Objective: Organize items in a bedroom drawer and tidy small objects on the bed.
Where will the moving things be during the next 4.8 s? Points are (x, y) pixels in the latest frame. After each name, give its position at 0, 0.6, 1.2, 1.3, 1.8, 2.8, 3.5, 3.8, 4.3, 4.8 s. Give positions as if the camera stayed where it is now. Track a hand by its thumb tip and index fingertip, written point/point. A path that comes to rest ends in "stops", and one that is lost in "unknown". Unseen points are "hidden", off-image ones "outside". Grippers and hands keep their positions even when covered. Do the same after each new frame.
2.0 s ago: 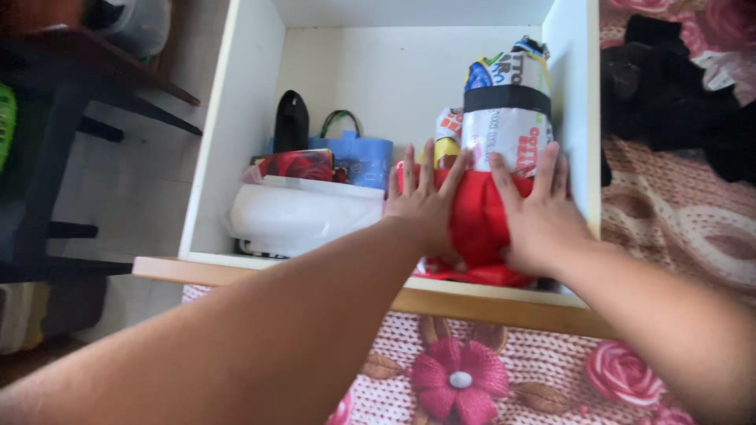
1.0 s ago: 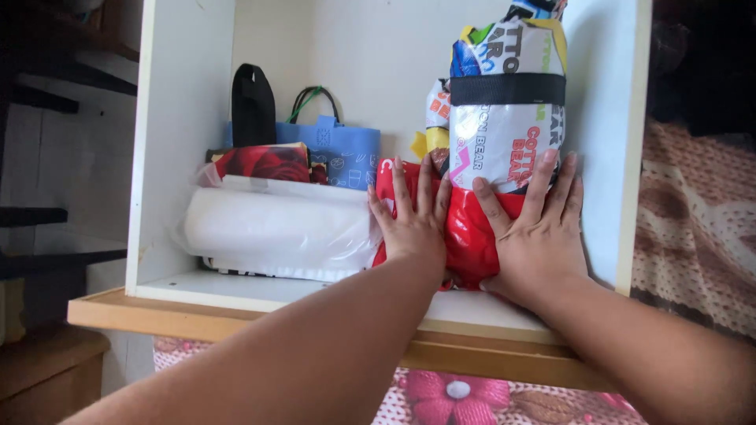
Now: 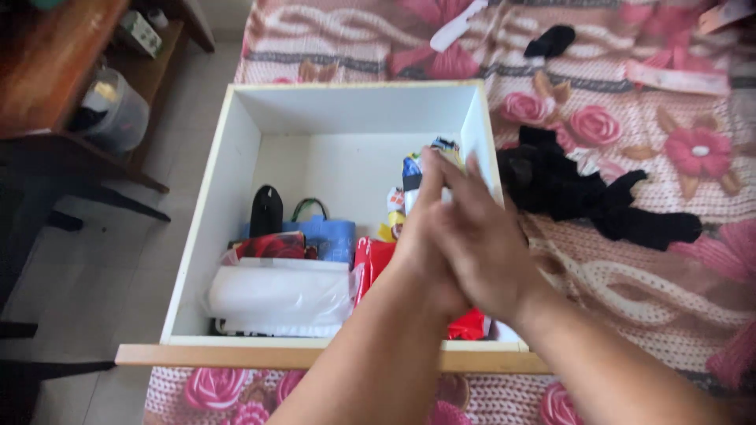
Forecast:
black ankle sock: (549, 42) (549, 42) (549, 42) (549, 42) (549, 42) (545, 72) (544, 100) (574, 195) (614, 245) (550, 264)
left hand: (425, 163)/(490, 185) (414, 88)/(390, 72) (580, 81)/(497, 59) (605, 65)/(537, 53) (571, 98)/(515, 100) (565, 158)/(491, 137) (504, 103)/(492, 112) (508, 186)/(502, 207) (578, 249)/(563, 231) (529, 268)/(506, 263)

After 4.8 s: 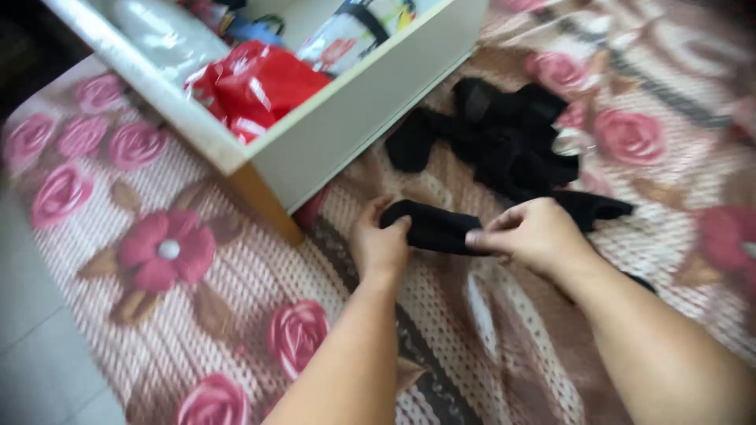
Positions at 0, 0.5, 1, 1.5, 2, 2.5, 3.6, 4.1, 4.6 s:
black ankle sock: (435, 229) (466, 224) (494, 262) (480, 275) (441, 260) (441, 260) hidden hidden hidden
black ankle sock: hidden hidden hidden (559, 267) (559, 252) (490, 279) (485, 282) (508, 302) (508, 302)
black ankle sock: (591, 209) (591, 209) (591, 209) (591, 209) (591, 209) (591, 209) (591, 209) (591, 209) (575, 219)
left hand: (407, 213)/(393, 195) (400, 210)/(395, 213) (433, 211)/(432, 208) (445, 238)/(420, 216) (542, 291)/(500, 222) (476, 233)/(471, 217) (461, 255)/(457, 223) (497, 273)/(486, 226) (548, 210)/(530, 208)
right hand: (477, 233)/(484, 237) (541, 195)/(516, 190) (536, 290)/(503, 248) (551, 253)/(552, 247) (585, 272)/(618, 247) (522, 302)/(507, 287) (523, 297)/(547, 284) (524, 258)/(522, 253) (617, 227)/(606, 225)

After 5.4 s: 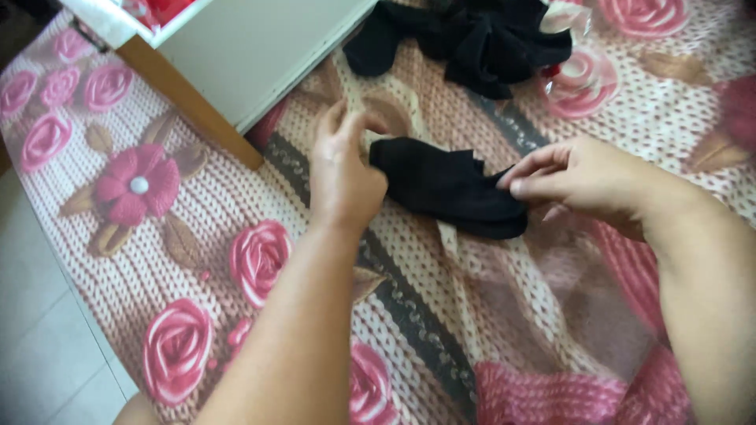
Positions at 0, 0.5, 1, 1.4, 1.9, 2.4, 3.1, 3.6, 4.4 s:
black ankle sock: (446, 184) (438, 178) (479, 204) (479, 204) (479, 204) hidden hidden hidden hidden
black ankle sock: (487, 65) (487, 65) (506, 56) (531, 84) (484, 145) (449, 186) (480, 197) stops
black ankle sock: hidden hidden hidden hidden hidden (532, 27) (532, 27) (533, 26) (450, 91)
left hand: (365, 157)/(376, 127) (411, 177)/(396, 157) (494, 104)/(488, 77) (518, 72)/(516, 71) (445, 61)/(450, 84) (371, 147)/(391, 130) (452, 180)/(435, 131) (526, 92)/(530, 72) (406, 61)/(392, 55)
right hand: (517, 200)/(507, 195) (461, 217)/(458, 186) (554, 95)/(550, 100) (556, 45)/(506, 76) (491, 157)/(475, 68) (511, 212)/(487, 184) (451, 207)/(453, 151) (591, 107)/(602, 81) (513, 117)/(497, 96)

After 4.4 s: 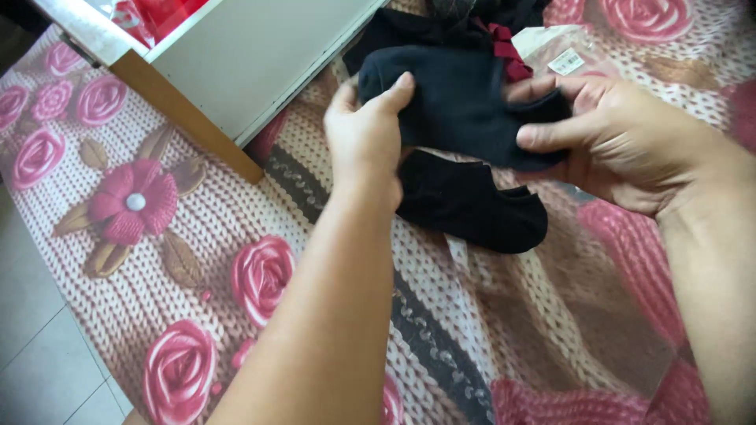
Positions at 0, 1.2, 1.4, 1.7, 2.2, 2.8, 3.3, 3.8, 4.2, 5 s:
black ankle sock: (455, 104) (473, 212) stops
black ankle sock: hidden (477, 59) (462, 36) (472, 89) (514, 96) (498, 99) (500, 83) (551, 43) (488, 77) (481, 60)
left hand: (407, 73)/(393, 66) (456, 66)/(468, 23) (471, 39)/(460, 56) (446, 78)/(461, 111) (461, 86)/(476, 104) (457, 39)/(481, 61) (430, 40)/(448, 47) (397, 6)/(463, 10) (380, 21)/(394, 29) (344, 26)/(358, 39)
right hand: (519, 128)/(501, 106) (530, 116)/(529, 116) (532, 107)/(540, 70) (491, 86)/(482, 86) (563, 60)/(535, 64) (533, 74)/(511, 54) (579, 30)/(534, 36) outside (553, 51)/(535, 47) (657, 18)/(656, 29)

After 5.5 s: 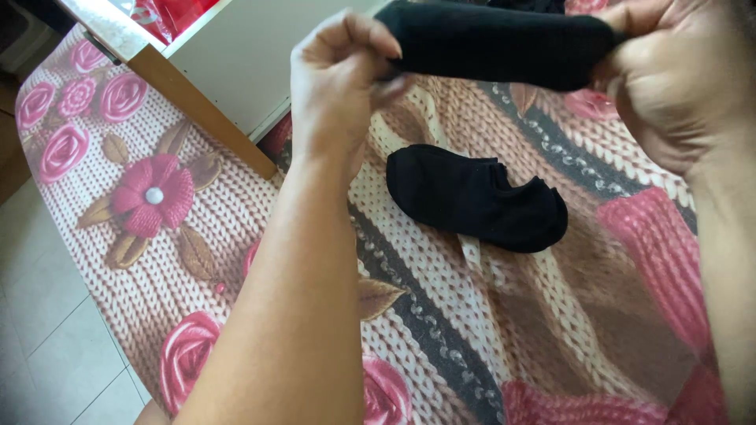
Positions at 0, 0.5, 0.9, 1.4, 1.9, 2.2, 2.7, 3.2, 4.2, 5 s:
black ankle sock: (496, 45) (539, 57) (491, 128) (521, 127) (491, 163) (480, 218) (484, 205) (474, 204) (474, 204) hidden
black ankle sock: (393, 46) (393, 46) (393, 46) (393, 46) (393, 46) (393, 46) (393, 46) (393, 46) hidden (481, 209)
left hand: (390, 31)/(393, 46) (423, 71)/(433, 61) (379, 75)/(394, 48) (398, 45)/(470, 102) (356, 67)/(347, 100) (432, 151)/(430, 137) (427, 144)/(414, 140) (463, 161)/(472, 110) unknown
right hand: (590, 80)/(573, 62) outside/(609, 1) (552, 127)/(546, 141) (567, 98)/(515, 66) (580, 131)/(553, 105) (568, 213)/(549, 176) (542, 201)/(533, 180) (488, 153)/(515, 102) (564, 74)/(566, 51) (545, 216)/(540, 198)

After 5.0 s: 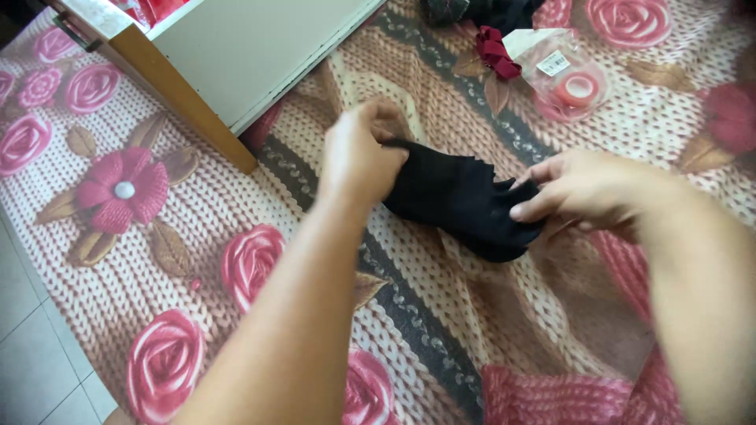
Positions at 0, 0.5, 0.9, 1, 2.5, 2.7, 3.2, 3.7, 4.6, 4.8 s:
black ankle sock: (458, 198) (487, 217) (487, 217) (487, 217) (487, 217) (487, 217) (460, 202) (396, 118) (416, 177) (417, 168)
long black sock: (508, 12) hidden hidden hidden (604, 26) (570, 12) (552, 152) stops
left hand: (398, 151)/(393, 111) (445, 188)/(445, 142) (518, 72)/(519, 41) (537, 61)/(538, 27) (512, 27)/(539, 99) outside/(431, 21) (415, 160)/(359, 122) (404, 91)/(398, 101) (388, 175)/(414, 176) (390, 170)/(417, 172)
right hand: (517, 208)/(511, 192) (439, 203)/(455, 155) (545, 111)/(582, 78) (549, 114)/(587, 76) outside outside (554, 97)/(546, 92) (389, 176)/(410, 93) (416, 170)/(409, 154) (428, 135)/(450, 123)

